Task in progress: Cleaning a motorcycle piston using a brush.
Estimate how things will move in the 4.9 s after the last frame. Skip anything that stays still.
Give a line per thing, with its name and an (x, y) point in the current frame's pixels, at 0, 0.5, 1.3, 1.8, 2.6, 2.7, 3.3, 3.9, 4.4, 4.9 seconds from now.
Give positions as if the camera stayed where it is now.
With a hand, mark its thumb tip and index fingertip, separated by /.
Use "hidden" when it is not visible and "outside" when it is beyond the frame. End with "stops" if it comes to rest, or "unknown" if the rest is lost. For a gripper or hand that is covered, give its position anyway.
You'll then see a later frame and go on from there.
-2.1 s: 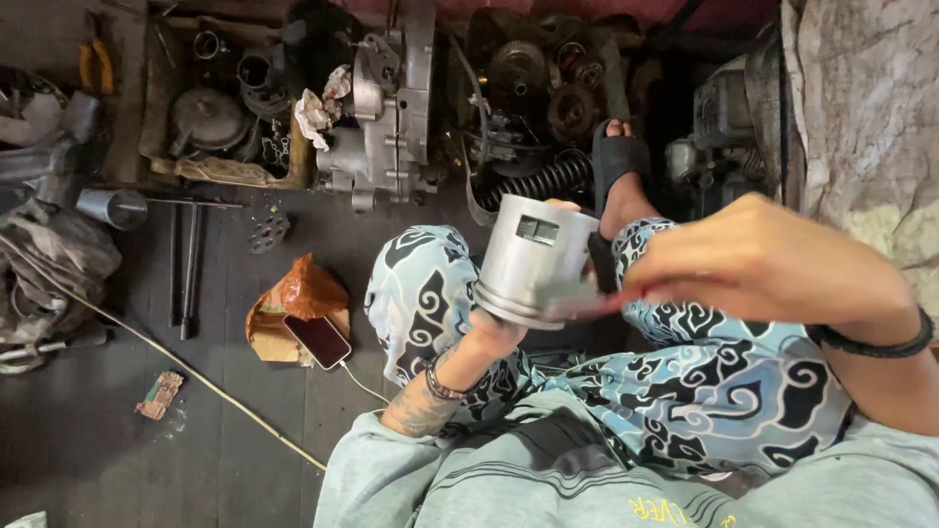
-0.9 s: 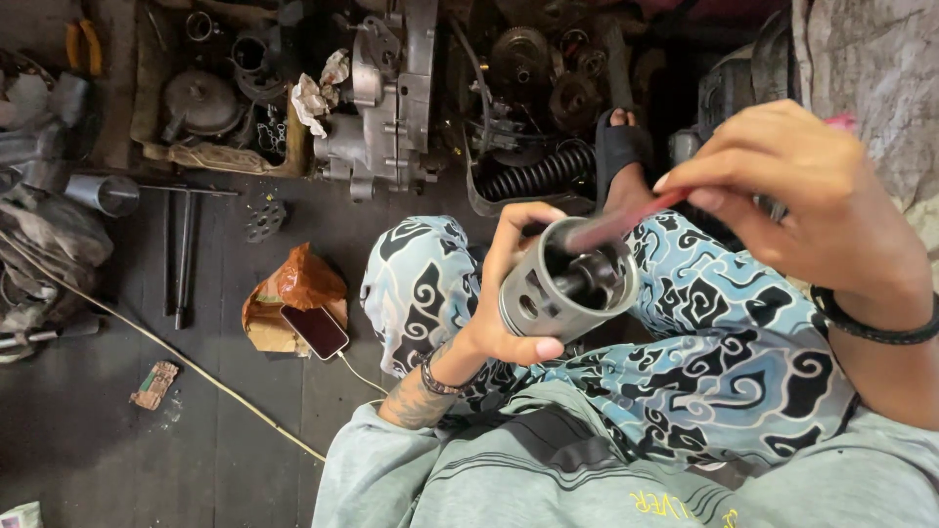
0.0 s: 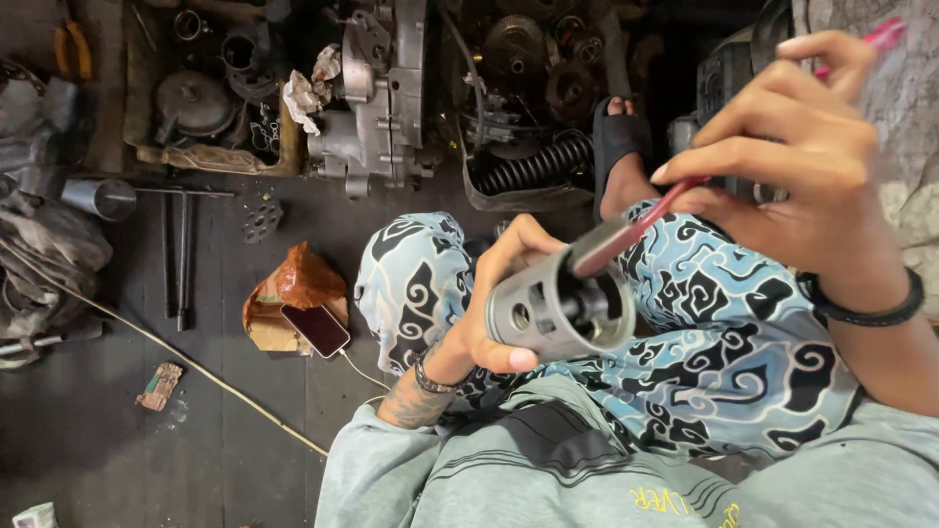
silver metal piston: (562, 304) (546, 288) (549, 269) (580, 288) (563, 285) (558, 283) (544, 304) (552, 259) (545, 273) (559, 268)
red-handled brush: (707, 169) (724, 180) (721, 196) (692, 201) (717, 174) (729, 167) (718, 188) (741, 212) (713, 212) (732, 186)
left hand: (531, 358)/(558, 258) (531, 346)/(539, 233) (583, 313)/(514, 236) (588, 332)/(559, 249) (578, 337)/(542, 244) (572, 335)/(536, 242) (541, 361)/(546, 249) (572, 300)/(522, 229) (560, 306)/(517, 271) (576, 302)/(550, 266)
right hand: (655, 188)/(666, 181) (671, 206)/(680, 189) (671, 216)/(694, 215) (653, 233)/(663, 210) (674, 197)/(691, 169) (687, 195)/(705, 162) (663, 202)/(678, 189) (722, 230)/(713, 211) (685, 252)/(690, 228) (693, 195)/(730, 164)

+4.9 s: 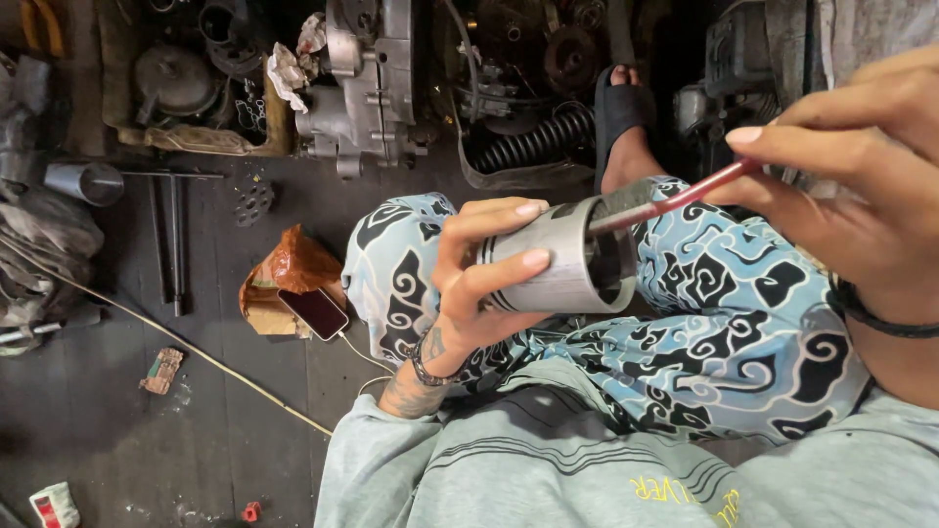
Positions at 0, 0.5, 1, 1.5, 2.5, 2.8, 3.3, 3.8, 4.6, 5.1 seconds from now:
silver metal piston: (558, 258) (543, 260) (517, 226) (533, 257) (516, 236) (546, 250) (493, 255) (523, 262) (466, 238) (525, 229)
red-handled brush: (748, 164) (762, 170) (739, 221) (721, 176) (691, 189) (691, 195) (789, 137) (671, 228) (686, 252) (643, 244)
left hand: (576, 292)/(547, 257) (557, 297)/(530, 272) (553, 246)/(496, 230) (526, 325)/(517, 197) (492, 271)/(498, 178) (558, 289)/(516, 170) (427, 256)/(486, 178) (510, 292)/(497, 211) (439, 285)/(436, 180) (561, 305)/(503, 213)
right hand: (704, 174)/(747, 140) (729, 187)/(793, 137) (682, 243)/(714, 206) (672, 199)/(700, 170) (677, 178)/(705, 179) (658, 192)/(685, 188) (779, 151)/(819, 99) (702, 240)/(668, 209) (712, 277)/(693, 236) (667, 251)/(644, 231)

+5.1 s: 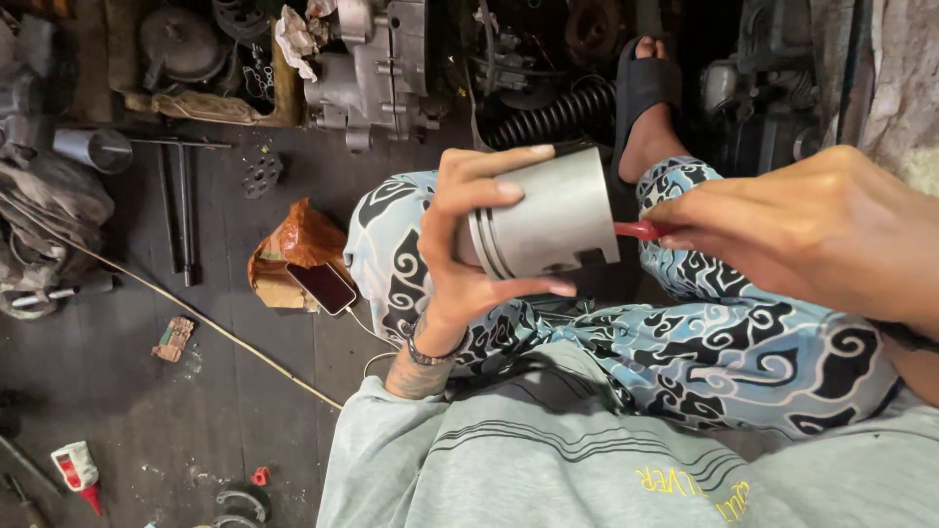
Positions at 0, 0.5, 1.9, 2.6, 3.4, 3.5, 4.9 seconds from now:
silver metal piston: (543, 214) (558, 214) (471, 193) (508, 209) (453, 218) (429, 215) (462, 226)
red-handled brush: (668, 232) (685, 235) (690, 201) (641, 182) (678, 227) (737, 212) (666, 205)
left hand: (578, 294)/(520, 196) (581, 291)/(525, 178) (393, 175)/(469, 138) (465, 209)/(500, 150) (394, 237)/(425, 157) (362, 235)/(396, 158) (388, 238)/(444, 162)
right hand: (693, 240)/(670, 217) (716, 247)/(690, 221) (716, 207)/(685, 179) (660, 175)/(614, 163) (711, 233)/(683, 213) (773, 235)/(744, 195) (701, 208)/(671, 188)

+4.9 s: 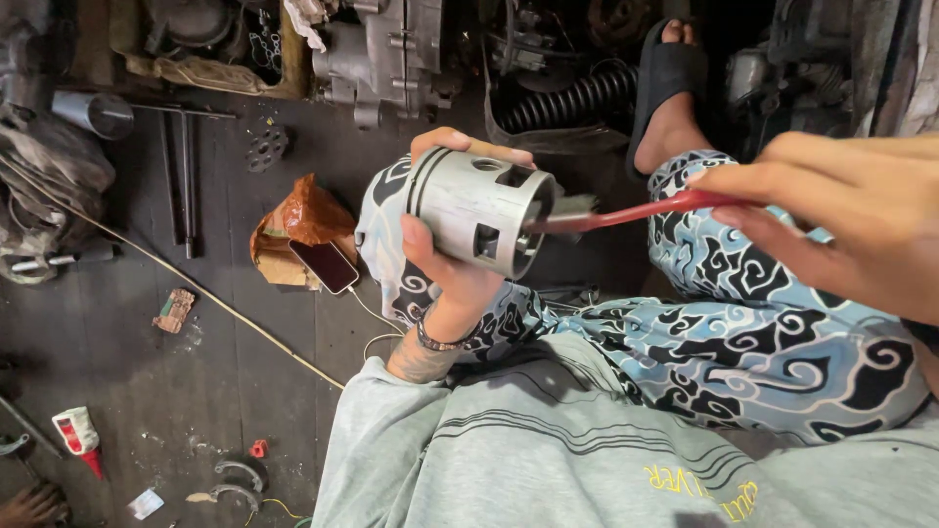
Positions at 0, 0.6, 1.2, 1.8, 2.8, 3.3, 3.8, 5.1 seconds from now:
silver metal piston: (480, 211) (527, 175) (502, 177) (530, 210) (557, 238) (567, 228) (572, 226) (622, 242)
red-handled brush: (693, 199) (634, 186) (758, 177) (798, 151) (735, 138) (692, 147) (695, 151) (752, 142)
left hand: (403, 220)/(464, 142) (482, 176)/(507, 108) (437, 185)/(498, 98) (489, 263)/(539, 120) (526, 262)/(583, 163) (522, 257)/(583, 129) (576, 315)/(569, 119) (620, 245)/(638, 221)
right hand: (730, 204)/(700, 183) (662, 202)/(654, 180) (796, 194)/(774, 162) (812, 164)/(803, 124) (714, 174)/(740, 110) (688, 184)/(703, 149) (680, 201)/(697, 169) (700, 185)/(751, 140)

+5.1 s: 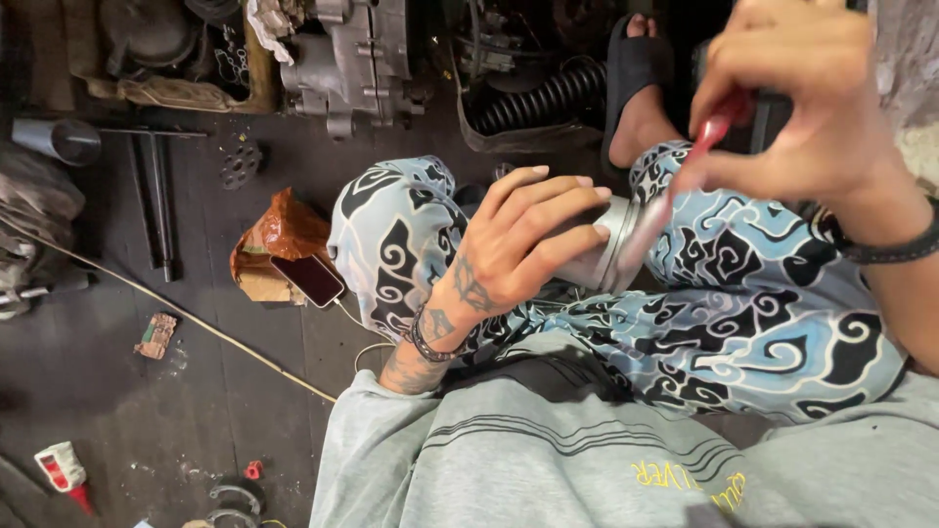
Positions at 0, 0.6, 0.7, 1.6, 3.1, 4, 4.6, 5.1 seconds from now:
silver metal piston: (590, 242) (590, 241) (596, 233) (572, 249) (552, 252) (554, 247) (559, 238) (556, 239)
red-handled brush: (709, 135) (665, 190) (681, 161) (687, 159) (698, 254) (710, 179) (694, 229) (701, 199)
left hand: (590, 246)/(604, 221) (601, 250)/(617, 233) (599, 244)/(613, 230) (580, 268)/(542, 221) (569, 265)/(516, 196) (563, 278)/(517, 193) (570, 260)/(532, 198) (572, 269)/(533, 195)
right hand: (663, 180)/(708, 133) (626, 293)/(667, 214) (638, 235)/(681, 167) (642, 248)/(690, 159) (705, 260)/(684, 247) (722, 187)/(702, 167) (697, 239)/(676, 225) (709, 207)/(687, 184)

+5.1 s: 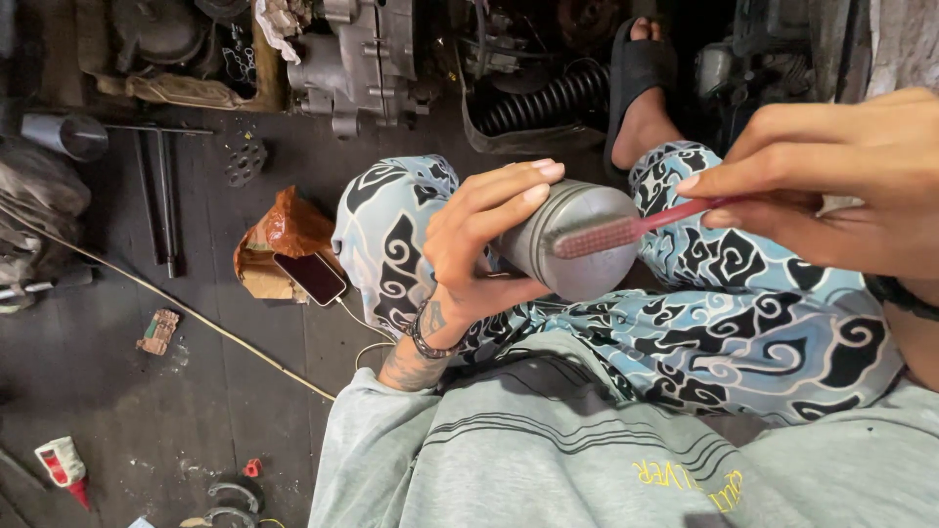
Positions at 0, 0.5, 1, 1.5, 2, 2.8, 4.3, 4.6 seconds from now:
silver metal piston: (566, 239) (560, 225) (566, 212) (580, 219) (628, 229) (624, 226) (546, 254) (542, 251)
red-handled brush: (712, 202) (720, 237) (850, 141) (668, 152) (736, 154) (718, 151) (683, 206) (667, 196)
left hand: (581, 269)/(546, 194) (580, 285)/(526, 178) (590, 253)/(532, 164) (608, 265)/(546, 161) (617, 261)/(578, 262) (621, 266)/(576, 297) (562, 325)/(526, 164) (551, 328)/(521, 162)
right hand: (719, 210)/(698, 187) (739, 242)/(704, 224) (808, 209)/(793, 126) (602, 281)/(573, 161) (635, 287)/(612, 173) (644, 294)/(609, 178) (708, 226)/(678, 205) (696, 212)/(669, 191)

